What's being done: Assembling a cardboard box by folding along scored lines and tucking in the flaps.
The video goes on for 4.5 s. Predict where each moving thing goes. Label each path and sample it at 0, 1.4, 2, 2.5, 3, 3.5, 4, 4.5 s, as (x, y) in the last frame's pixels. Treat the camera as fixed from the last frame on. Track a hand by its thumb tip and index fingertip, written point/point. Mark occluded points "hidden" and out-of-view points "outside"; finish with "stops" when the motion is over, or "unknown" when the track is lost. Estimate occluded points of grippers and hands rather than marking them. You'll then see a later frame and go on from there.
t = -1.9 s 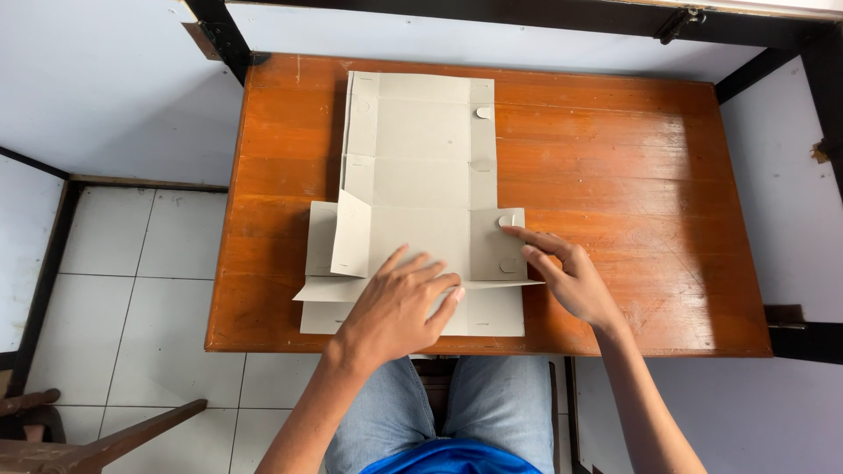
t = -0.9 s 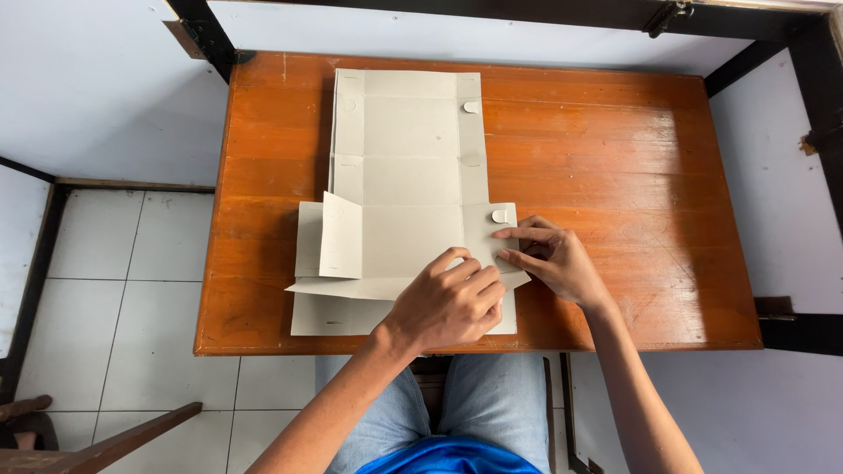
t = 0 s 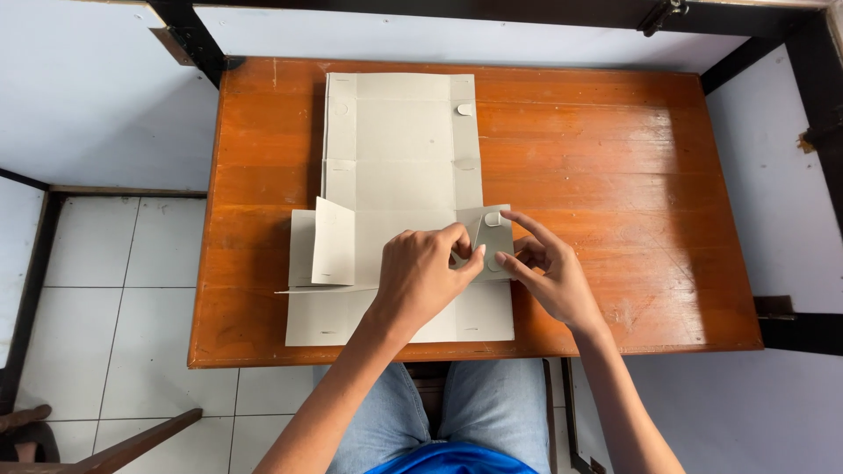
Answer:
left hand: (476, 251)/(460, 257) (472, 244)/(456, 274) (477, 245)/(459, 268) (475, 248)/(458, 269) (477, 245)/(455, 275) (461, 258)/(456, 267) (450, 258)/(443, 260) (242, 293)/(249, 278)
right hand: (501, 260)/(508, 213) (475, 259)/(489, 232) (475, 259)/(489, 259) (478, 262)/(478, 275) (476, 262)/(472, 275) (484, 264)/(479, 270) (471, 277)/(463, 280) (478, 267)/(473, 261)

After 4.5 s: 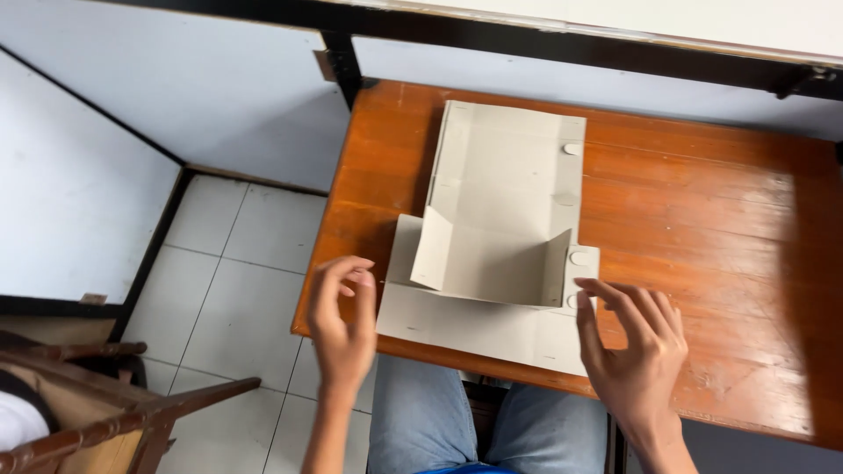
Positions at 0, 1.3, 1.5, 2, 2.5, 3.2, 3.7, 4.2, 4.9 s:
left hand: (368, 276)/(375, 266) (405, 250)/(401, 251) (409, 242)/(394, 250) (409, 253)/(403, 248) (432, 267)/(431, 251) (424, 274)/(429, 285) (424, 271)/(430, 284) stops
right hand: (578, 296)/(573, 288) (426, 307)/(423, 297) (427, 307)/(424, 303) (449, 300)/(464, 249) (456, 273)/(448, 263) (453, 273)/(447, 264) (453, 264)/(445, 260) (447, 272)/(440, 261) (454, 265)/(445, 262)

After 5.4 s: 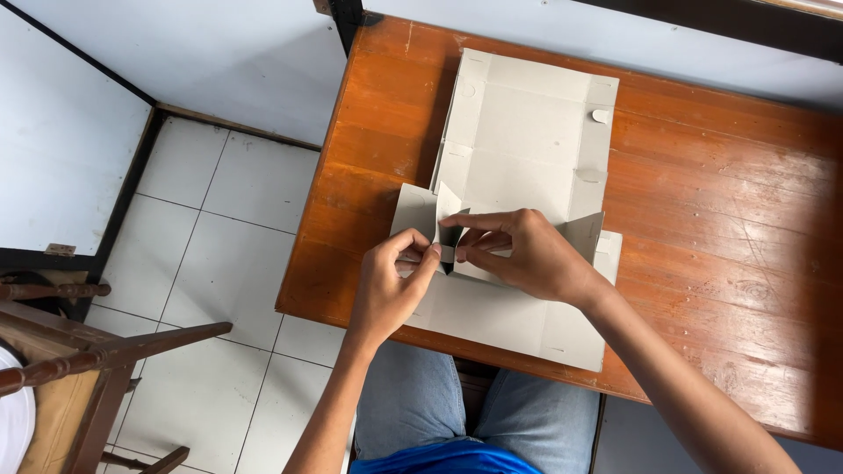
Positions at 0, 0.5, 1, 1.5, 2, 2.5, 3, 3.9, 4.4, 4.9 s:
left hand: (437, 249)/(436, 265) (452, 254)/(437, 252) (454, 257)/(448, 264) (469, 256)/(446, 266) (528, 194)/(529, 191) (527, 201)/(556, 153) (535, 210)/(543, 187) (534, 210)/(544, 187) (536, 211)/(544, 185) (457, 144)/(460, 141)
right hand: (460, 258)/(444, 224) (470, 265)/(466, 189) (465, 270)/(466, 243) (488, 251)/(478, 235) (614, 198)/(612, 198) (589, 197)/(573, 187) (599, 211)/(578, 182) (610, 227)/(586, 211) (603, 226)/(599, 229) (600, 236)/(594, 243)

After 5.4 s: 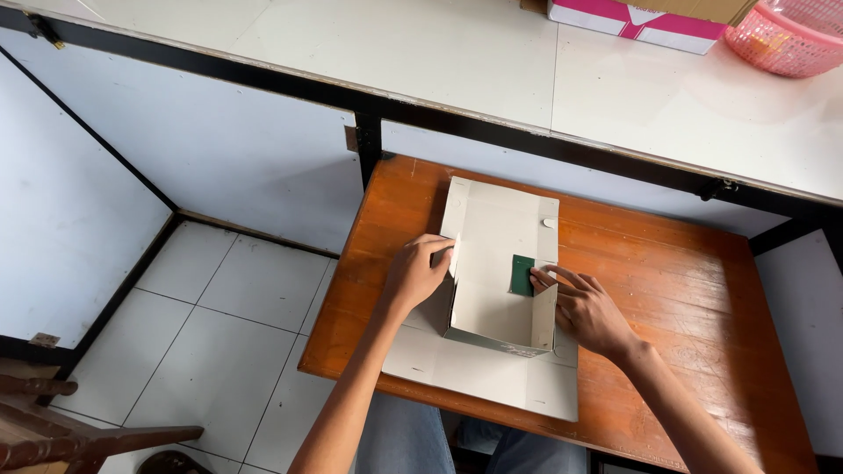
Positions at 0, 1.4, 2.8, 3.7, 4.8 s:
left hand: (449, 254)/(455, 243) (442, 285)/(448, 274) (436, 297)/(451, 273) (497, 240)/(487, 237) (476, 252)/(484, 201)
right hand: (554, 305)/(548, 308) (491, 254)/(458, 251) (505, 253)/(482, 247) (560, 287)/(556, 267) (556, 302)/(551, 275)

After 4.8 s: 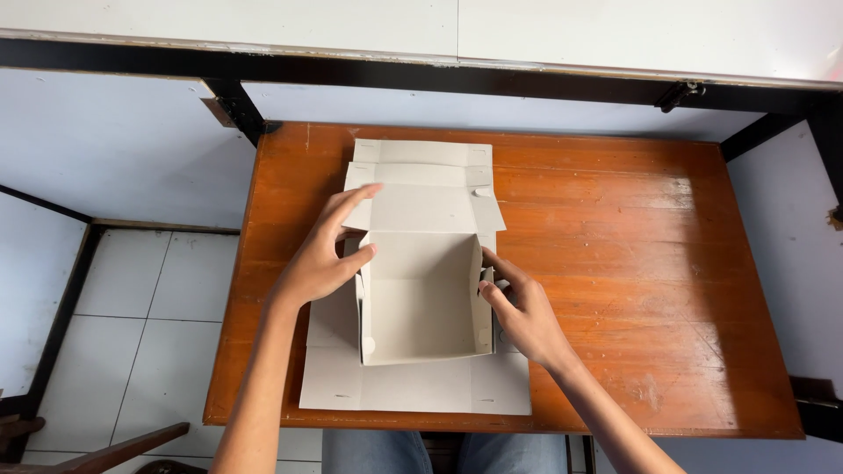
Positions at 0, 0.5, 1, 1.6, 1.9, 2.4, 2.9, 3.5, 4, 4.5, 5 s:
grey cardboard box with folding flaps: (421, 261) (418, 267) (419, 270) (412, 283) (414, 284) (417, 277) (415, 283) (420, 286) (420, 288) (425, 287) (430, 286)
left hand: (373, 251)/(371, 180) (403, 265)/(410, 211) (444, 269)/(470, 252) (453, 259)/(454, 267) (453, 280)/(458, 283) (463, 284)/(473, 268) (470, 305)/(460, 301) (470, 305)/(468, 315) (473, 306)/(472, 316) (475, 311)/(467, 311) (478, 319)/(466, 323)
right hand: (485, 288)/(482, 249) (476, 287)/(472, 254) (481, 286)/(477, 265) (493, 286)/(480, 284) (491, 290)/(484, 281) (497, 287)/(492, 279) (487, 303)/(490, 303) (491, 307)/(482, 313) (486, 309)/(484, 321) (480, 310)/(491, 324) (484, 309)/(491, 329)

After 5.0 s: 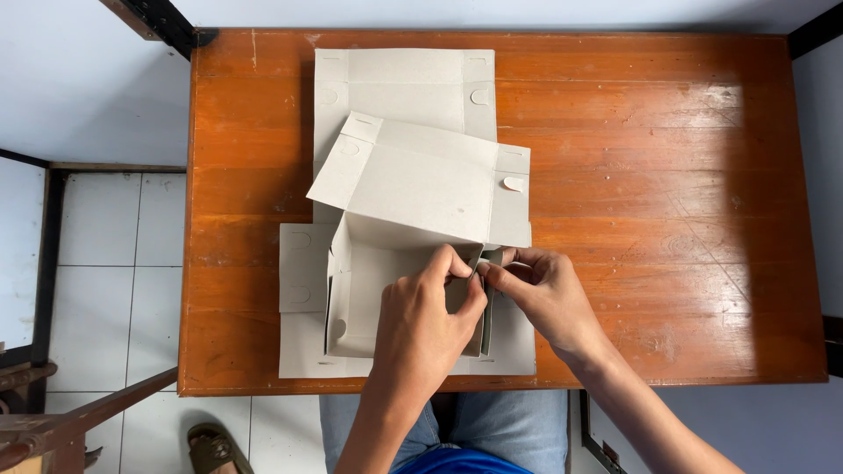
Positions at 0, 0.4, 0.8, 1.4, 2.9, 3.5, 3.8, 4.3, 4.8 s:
grey cardboard box with folding flaps: (415, 241) (410, 239) (409, 259) (409, 273) (408, 259) (406, 274) (407, 272) (401, 269) (378, 276)
left hand: (474, 280)/(459, 287) (474, 282)/(465, 283) (473, 309)/(481, 277) (369, 336)/(318, 299) (310, 276)/(315, 264) (321, 281)/(313, 249) (313, 280)/(314, 256) (322, 272)/(321, 264) (303, 283)/(311, 287)
right hand: (481, 266)/(490, 290) (491, 267)/(480, 275) (493, 268)/(482, 270) (491, 265)/(498, 292) (351, 230)/(352, 226) (361, 222)/(367, 226) (362, 221)/(373, 225) (332, 264)/(341, 267) (307, 273)/(322, 278)

